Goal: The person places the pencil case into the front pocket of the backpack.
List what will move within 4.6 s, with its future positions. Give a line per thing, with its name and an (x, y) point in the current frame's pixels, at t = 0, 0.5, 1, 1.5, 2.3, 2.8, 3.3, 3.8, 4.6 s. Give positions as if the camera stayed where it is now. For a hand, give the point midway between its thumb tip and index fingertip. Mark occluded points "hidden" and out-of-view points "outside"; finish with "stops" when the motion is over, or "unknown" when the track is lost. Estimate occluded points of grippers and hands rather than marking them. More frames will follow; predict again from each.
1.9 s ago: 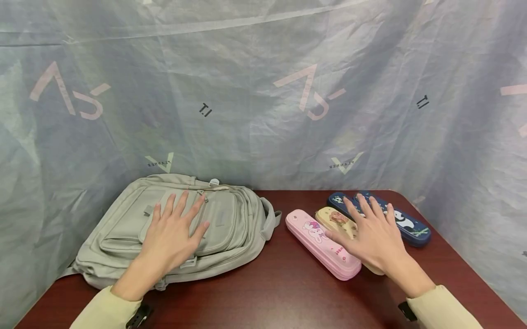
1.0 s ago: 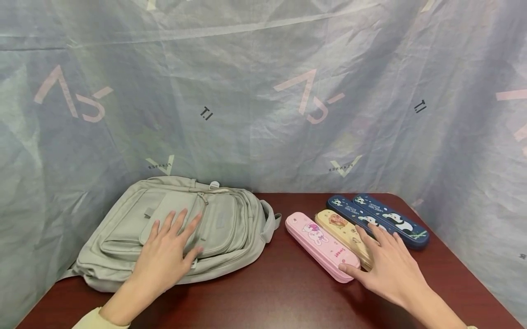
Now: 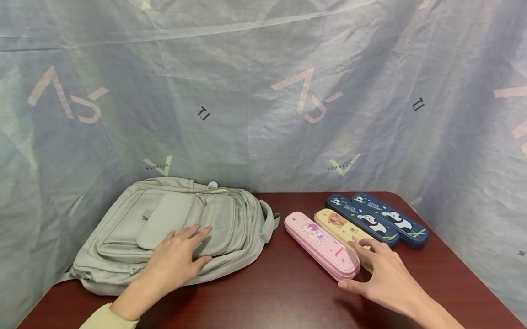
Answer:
pink bunny pencil case: (321, 245) (321, 245) (321, 246) (321, 246) (325, 256) (327, 265) (328, 265) (330, 274) (327, 276)
left hand: (211, 244) (215, 247) (214, 238) (203, 238) (205, 246) (203, 237) (196, 234) (188, 227) (170, 215)
right hand: (345, 264) (344, 264) (345, 266) (341, 262) (350, 273) (362, 280) (360, 280) (367, 282) (365, 283)

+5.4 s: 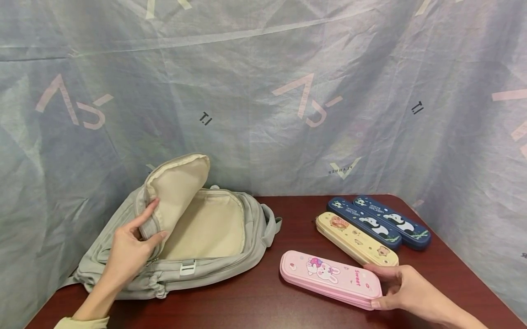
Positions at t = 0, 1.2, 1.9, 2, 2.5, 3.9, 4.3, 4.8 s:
pink bunny pencil case: (330, 279) (329, 278) (334, 279) (334, 279) (331, 265) (268, 226) (251, 220) (230, 217)
left hand: (163, 215) (158, 215) (157, 216) (158, 216) (157, 216) (155, 215) (154, 214) (151, 213)
right hand: (369, 283) (365, 285) (371, 280) (371, 280) (368, 265) (299, 223) (281, 217) (259, 212)

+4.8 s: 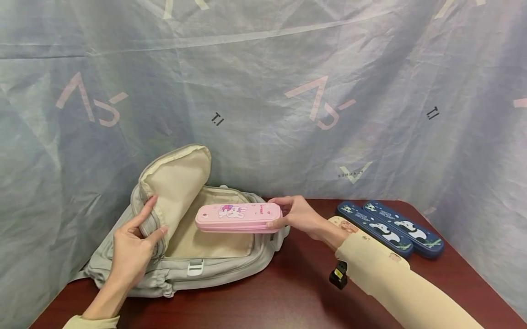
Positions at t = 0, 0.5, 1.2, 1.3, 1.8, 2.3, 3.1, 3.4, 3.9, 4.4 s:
pink bunny pencil case: (239, 218) (226, 216) (215, 216) (213, 217) (207, 219) (205, 218) (201, 220) stops
right hand: (268, 214) (256, 212) (242, 211) (240, 211) (231, 212) (230, 213) (226, 217) (225, 219) (232, 218) (230, 220)

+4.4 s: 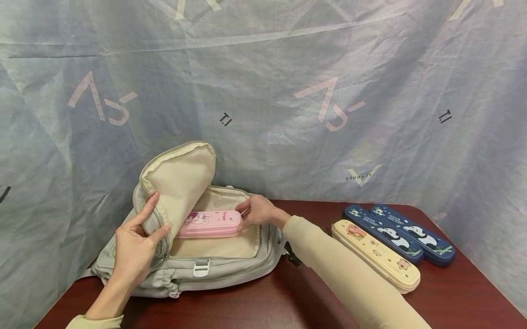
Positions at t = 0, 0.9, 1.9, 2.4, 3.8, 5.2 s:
right hand: (237, 220) (231, 220) (245, 216) (298, 230) (410, 276) (408, 272)

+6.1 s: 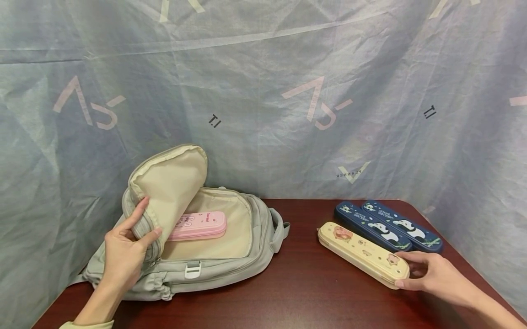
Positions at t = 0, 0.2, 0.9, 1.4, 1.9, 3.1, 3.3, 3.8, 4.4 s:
yellow cartoon pencil case: (363, 253) (363, 255) (361, 266) (361, 268) (361, 269) (357, 270) (356, 269) (350, 263) (335, 250)
right hand: (398, 267) (400, 266) (399, 270) (399, 270) (396, 268) (390, 267) (389, 265) (383, 260) (370, 244)

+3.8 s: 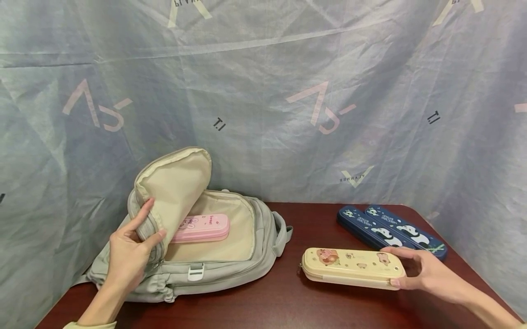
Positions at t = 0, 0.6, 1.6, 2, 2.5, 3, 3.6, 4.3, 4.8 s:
yellow cartoon pencil case: (353, 268) (339, 254) (278, 238) (260, 238) (239, 239) (224, 240) (210, 242) (200, 243) (198, 244)
right hand: (387, 265) (373, 249) (308, 235) (290, 234) (269, 235) (254, 235) (239, 234) (224, 239) (222, 239)

